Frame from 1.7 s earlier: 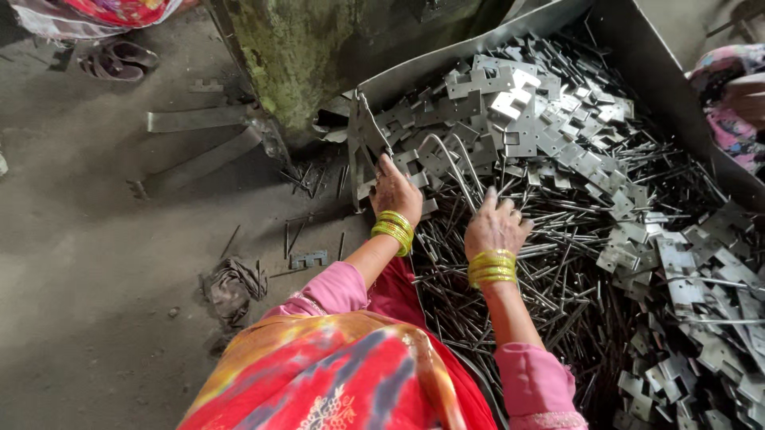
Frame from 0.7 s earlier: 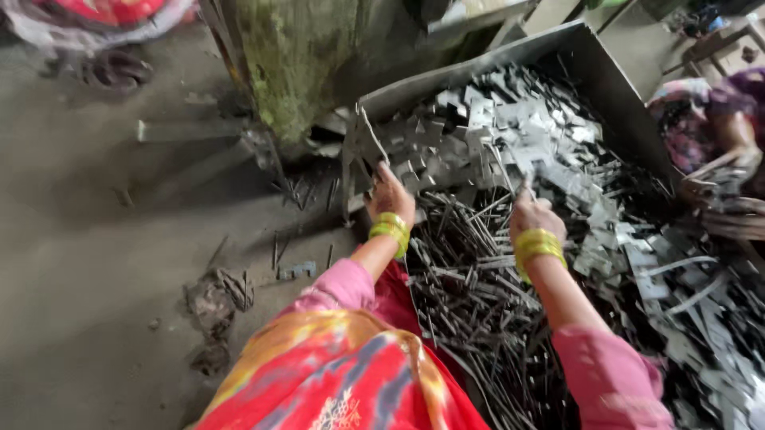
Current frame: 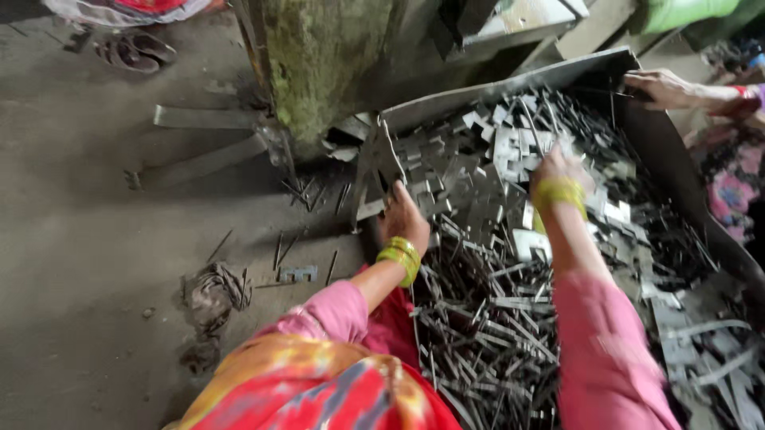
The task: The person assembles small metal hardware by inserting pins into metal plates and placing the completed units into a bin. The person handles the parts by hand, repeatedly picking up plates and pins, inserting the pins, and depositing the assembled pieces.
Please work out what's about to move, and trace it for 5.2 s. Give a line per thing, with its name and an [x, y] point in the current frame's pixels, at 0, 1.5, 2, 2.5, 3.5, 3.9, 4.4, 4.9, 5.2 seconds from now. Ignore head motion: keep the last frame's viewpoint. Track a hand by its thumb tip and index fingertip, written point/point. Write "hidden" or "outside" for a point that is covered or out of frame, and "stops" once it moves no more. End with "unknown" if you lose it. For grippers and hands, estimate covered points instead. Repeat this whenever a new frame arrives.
two-pronged wire hook: [541, 129] [516, 162] [528, 234] [528, 261] [593, 330] [598, 428] [547, 305] [420, 185] [417, 187]
left hand: [410, 211]/[394, 181] [410, 198]/[393, 175] [416, 201]/[399, 180] [414, 210]/[396, 179] [407, 199]/[396, 174] [403, 182]/[388, 157] [502, 308]/[507, 281] [416, 162]/[417, 166] [418, 181]/[417, 173]
right hand: [546, 180]/[563, 143] [524, 200]/[542, 164] [544, 283]/[547, 236] [546, 310]/[548, 259] [636, 422]/[627, 365] outside [505, 358]/[565, 340] [487, 365]/[541, 355] [493, 379]/[532, 376]

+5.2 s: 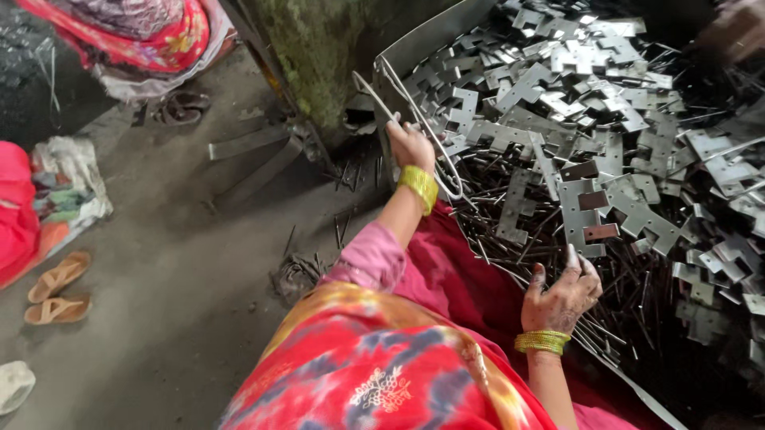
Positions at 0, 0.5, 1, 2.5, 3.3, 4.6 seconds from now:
two-pronged wire hook: [412, 129] [415, 112] [423, 140] stops
notched steel hinge plate: hidden hidden hidden [631, 298] outside outside
steel hinge pin: hidden hidden hidden hidden [720, 426] outside
notched steel hinge plate: hidden hidden hidden [687, 244] [687, 244] [641, 232]
left hand: [415, 125]/[413, 119] [426, 115]/[426, 100] [382, 114]/[379, 115] [626, 279]/[638, 272] [737, 298]/[706, 286] [643, 232]/[676, 219]
right hand: [539, 269]/[574, 253] [536, 266]/[565, 251] [532, 252]/[559, 236] [613, 300]/[611, 295] [700, 399]/[698, 390] outside

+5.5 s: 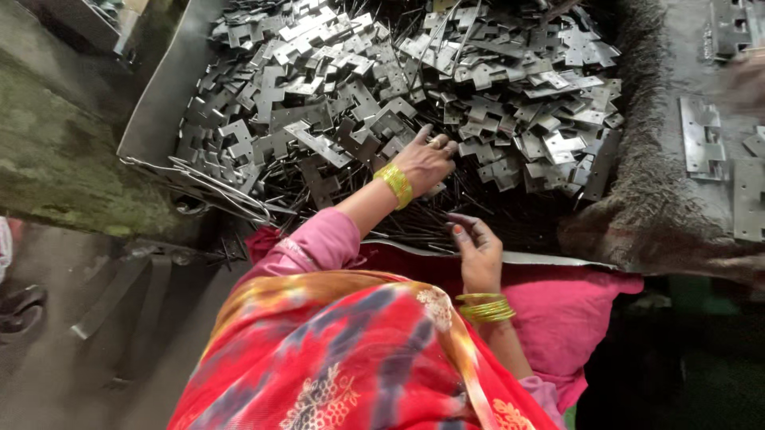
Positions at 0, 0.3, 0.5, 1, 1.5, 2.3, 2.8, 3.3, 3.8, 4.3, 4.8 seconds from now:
notched steel hinge plate: [440, 161] [438, 176] [472, 203] [507, 216] [553, 232] [465, 201] [584, 190] [667, 133] stops
steel hinge pin: hidden hidden hidden [462, 196] [542, 232] [458, 196] [587, 190] [675, 134] stops
notched steel hinge plate: hidden hidden hidden hidden [496, 175] [453, 203] [593, 189] [684, 136] stops
notched steel hinge plate: hidden hidden [407, 136] [407, 136] [407, 136] [407, 136] [399, 135] [475, 183] [440, 169] [592, 202] [489, 215]
steel hinge pin: hidden hidden hidden hidden hidden hidden hidden hidden [385, 178] [570, 206] [477, 216]
notched steel hinge plate: hidden hidden hidden hidden hidden hidden hidden hidden hidden [468, 152] [453, 147]
left hand: [438, 177]/[444, 172] [423, 167]/[416, 142] [431, 216]/[422, 198] [450, 183]/[446, 181] [462, 176]/[454, 174] [446, 220]/[445, 217] [394, 141]/[405, 124] [463, 167]/[463, 164] [376, 161]/[381, 163] [459, 151]/[445, 142] [447, 150]/[434, 143]
right hand: [456, 227]/[452, 217] [448, 216]/[430, 206] [479, 184]/[464, 173] [498, 209]/[500, 210] [552, 215]/[548, 207] [470, 195]/[486, 175] [578, 202]/[592, 192] [544, 172]/[533, 167] [439, 171]/[443, 171] [589, 189]/[583, 184] [486, 203]/[484, 192]

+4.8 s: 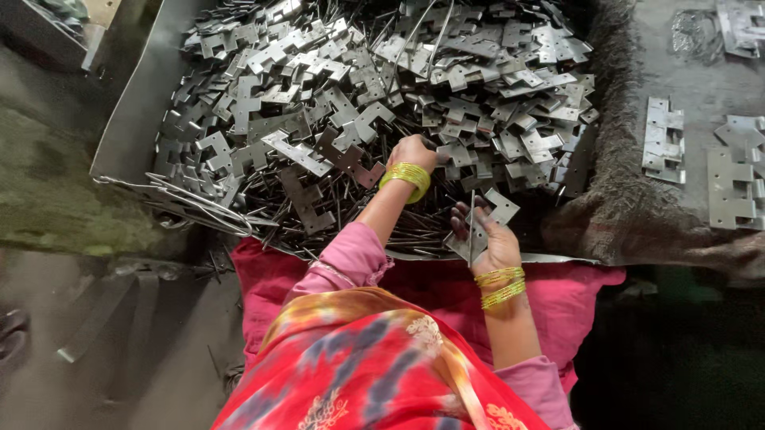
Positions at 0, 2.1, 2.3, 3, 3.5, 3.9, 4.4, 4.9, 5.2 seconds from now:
notched steel hinge plate: [483, 226] [671, 144] [671, 144] [671, 144] [671, 144] [671, 144] hidden hidden hidden
steel hinge pin: [471, 227] hidden [688, 144] [688, 144] [688, 144] hidden hidden hidden hidden
notched steel hinge plate: [447, 154] [684, 148] [684, 148] [684, 148] [684, 148] [684, 148] hidden hidden hidden
notched steel hinge plate: [350, 158] [350, 158] [460, 193] [431, 174] [574, 224] [488, 224] [467, 221] [449, 230] [508, 199]
steel hinge pin: hidden hidden hidden [351, 179] [547, 230] [473, 227] [457, 220] [437, 230] [504, 198]
notched steel hinge plate: hidden hidden hidden hidden hidden [432, 158] [449, 218] [438, 227] [513, 194]
left hand: [441, 156]/[428, 149] [406, 172]/[388, 169] [461, 161]/[450, 160] [370, 156]/[374, 159] [479, 194]/[466, 167] [432, 154]/[428, 146] [466, 198]/[460, 178] [439, 221]/[441, 209] [403, 133]/[385, 108]
right hand: [481, 211]/[479, 200] [666, 141]/[712, 134] [589, 155]/[574, 145] [425, 178]/[430, 175] [589, 201]/[574, 198] [487, 208]/[480, 198] [488, 207]/[469, 195] [469, 224]/[487, 193] [528, 204]/[536, 191]

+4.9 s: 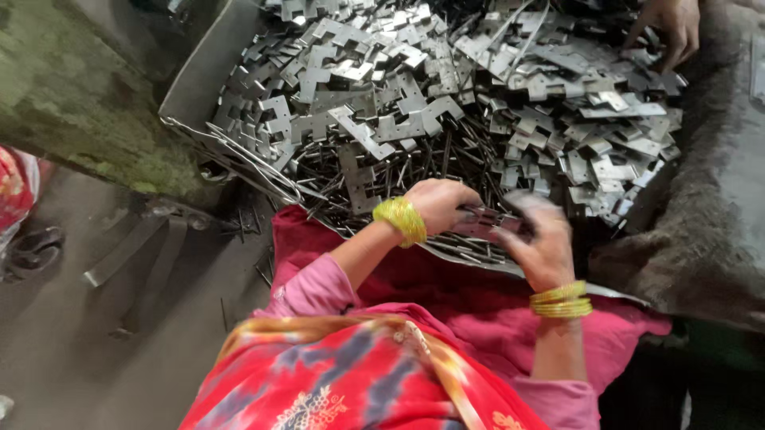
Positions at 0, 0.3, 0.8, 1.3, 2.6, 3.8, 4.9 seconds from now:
notched steel hinge plate: [493, 223] [549, 204] [738, 165] [738, 165] [738, 165] hidden hidden
steel hinge pin: [493, 219] [552, 200] [745, 165] [745, 165] [745, 165] hidden hidden
notched steel hinge plate: [488, 217] [556, 199] [756, 167] [756, 167] [756, 167] hidden hidden
notched steel hinge plate: [430, 116] [419, 105] [429, 79] [497, 178] [499, 217] [737, 158] [737, 158]
steel hinge pin: hidden hidden hidden hidden [488, 216] [749, 160] [749, 160]
notched steel hinge plate: hidden hidden hidden hidden [461, 177] [756, 162] [756, 162]
notched steel hinge plate: hidden hidden hidden hidden hidden [396, 98] [477, 178]
left hand: [473, 217]/[474, 206] [445, 126]/[431, 99] [438, 86]/[431, 89] [439, 134]/[436, 132] [467, 152]/[474, 151] [388, 107]/[390, 94] [407, 195]/[408, 184]
right hand: [503, 224]/[526, 195] [561, 214]/[571, 202] [710, 175]/outside [477, 163]/[470, 164] [497, 197]/[493, 186] [644, 195]/[682, 195] [475, 179]/[476, 177]

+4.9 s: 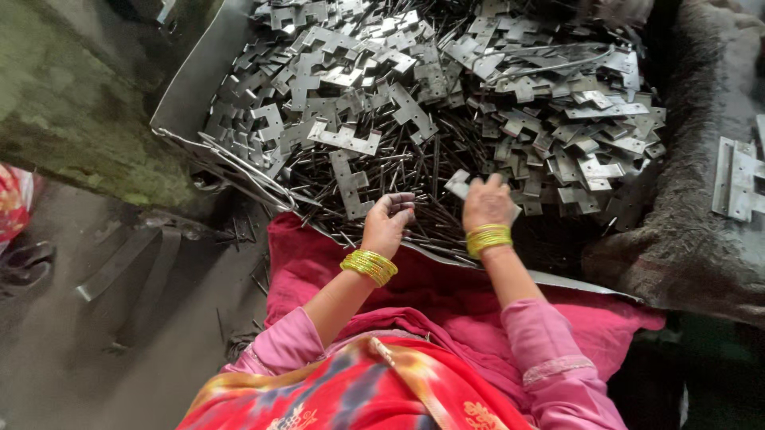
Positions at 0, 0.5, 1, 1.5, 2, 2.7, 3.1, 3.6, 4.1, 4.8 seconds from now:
notched steel hinge plate: [480, 196] [613, 234] [576, 260] [487, 236] [495, 220] [565, 212] [760, 146] [742, 194] stops
steel hinge pin: hidden [556, 204] [575, 254] [485, 224] [484, 211] [568, 211] outside [750, 195] stops
notched steel hinge plate: hidden hidden [466, 171] [461, 200] [483, 222] [575, 210] outside [759, 197] stops
notched steel hinge plate: [411, 113] [411, 113] [411, 113] [411, 113] [411, 113] [405, 112] [392, 119] [411, 113] [495, 195] [512, 200]
left hand: [411, 212]/[412, 200] [496, 191]/[498, 181] [454, 187]/[463, 183] [460, 180]/[461, 170] [484, 225]/[476, 212] [391, 108]/[382, 100] [376, 124]/[359, 110] [391, 112]/[378, 101] [445, 191]/[439, 170] [448, 210]/[447, 201]
right hand: [479, 195]/[480, 193] [574, 230]/[584, 232] [593, 239]/[582, 232] [496, 211]/[489, 205] [494, 211]/[499, 195] [583, 225]/[591, 221] outside [569, 197]/[566, 189] [517, 191]/[503, 179] [509, 209]/[516, 215]

